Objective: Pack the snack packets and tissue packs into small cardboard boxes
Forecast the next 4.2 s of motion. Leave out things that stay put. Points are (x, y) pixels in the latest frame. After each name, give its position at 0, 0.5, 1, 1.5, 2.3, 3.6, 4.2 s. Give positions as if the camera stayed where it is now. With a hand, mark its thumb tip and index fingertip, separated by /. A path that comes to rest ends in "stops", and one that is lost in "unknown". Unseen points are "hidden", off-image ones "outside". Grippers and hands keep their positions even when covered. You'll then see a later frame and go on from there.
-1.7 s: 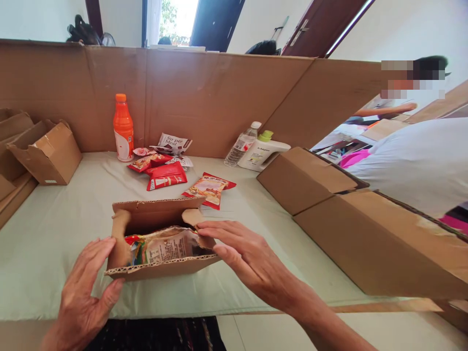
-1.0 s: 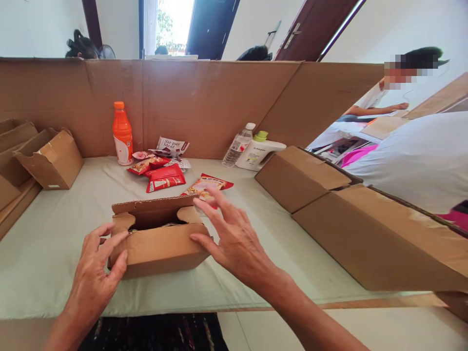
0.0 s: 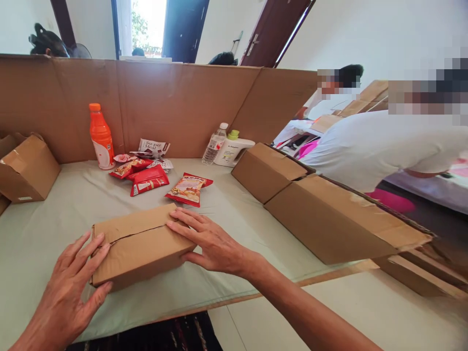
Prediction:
small brown cardboard box: (139, 246) (151, 256) (332, 282) (293, 201) (265, 165) (228, 170) (228, 170)
left hand: (105, 277)/(109, 245) (105, 289)/(111, 259) (207, 299)/(222, 274) (243, 189)/(245, 180) (252, 174)/(258, 160) (120, 236)/(125, 220) (40, 168)/(32, 163)
right hand: (184, 254)/(166, 225) (187, 256)/(170, 232) (310, 302)/(303, 268) (289, 217)/(301, 202) (257, 177)/(270, 170) (176, 207)/(176, 203) (176, 206)/(177, 205)

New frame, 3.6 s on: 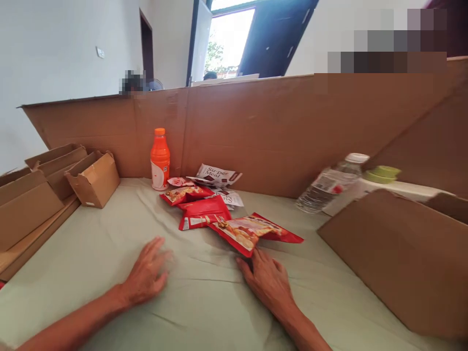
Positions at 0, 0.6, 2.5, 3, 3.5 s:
small cardboard box with taped flaps: (94, 179) (101, 175) (160, 270) (172, 277) (184, 284)
left hand: (159, 269)/(168, 251) (106, 176)/(101, 171) (124, 303)/(122, 290) unknown
right hand: (241, 257)/(242, 250) (241, 256)/(243, 254) (267, 251)/(255, 244) (218, 212)/(214, 212) (210, 210)/(203, 209)

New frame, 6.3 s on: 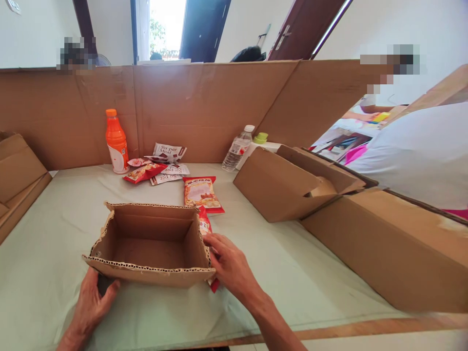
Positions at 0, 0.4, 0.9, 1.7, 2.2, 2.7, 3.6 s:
small cardboard box with taped flaps: (151, 246) (142, 242) (148, 242) (147, 241) (147, 241) (150, 241) (129, 236)
red snack packet: (207, 244) (204, 240) (207, 245) (208, 252) (209, 252) (215, 258) (160, 218)
left hand: (115, 277)/(111, 267) (110, 276)/(106, 266) (112, 276)/(108, 258) (113, 275)/(109, 261) (114, 275)/(110, 263) (113, 276)/(110, 266) (109, 242)/(125, 219)
right hand: (207, 248)/(196, 243) (192, 249)/(179, 242) (204, 248)/(194, 239) (208, 249)/(198, 239) (209, 246)/(199, 240) (219, 245)/(211, 249) (167, 211)/(173, 218)

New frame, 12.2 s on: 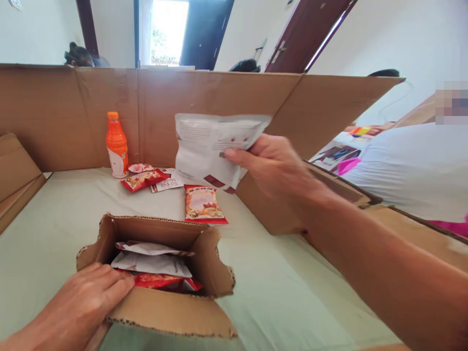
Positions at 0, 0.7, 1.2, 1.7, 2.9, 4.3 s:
small cardboard box with taped flaps: (159, 275) (166, 287) (175, 286) (169, 274) (148, 262) (316, 314)
white Super Meal packet: (216, 149) (171, 295) (146, 251) (148, 254) (152, 249) hidden
left hand: (107, 302)/(138, 295) (120, 311)/(146, 308) (110, 328)/(125, 332) (113, 312)/(133, 318) (106, 267)/(104, 239) (238, 293)/(289, 285)
right hand: (224, 151)/(215, 151) (182, 290)/(145, 309) (172, 249)/(161, 260) (154, 249)/(155, 255) (206, 270)/(214, 231) outside/(445, 339)

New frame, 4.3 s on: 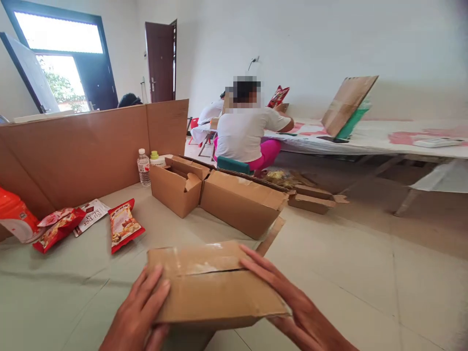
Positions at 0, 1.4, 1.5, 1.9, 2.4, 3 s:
small cardboard box with taped flaps: (212, 285) (205, 232) stops
left hand: (151, 316)/(170, 283) outside outside unknown
right hand: (262, 305)/(240, 260) (202, 330)/(192, 308) outside/(150, 335) unknown

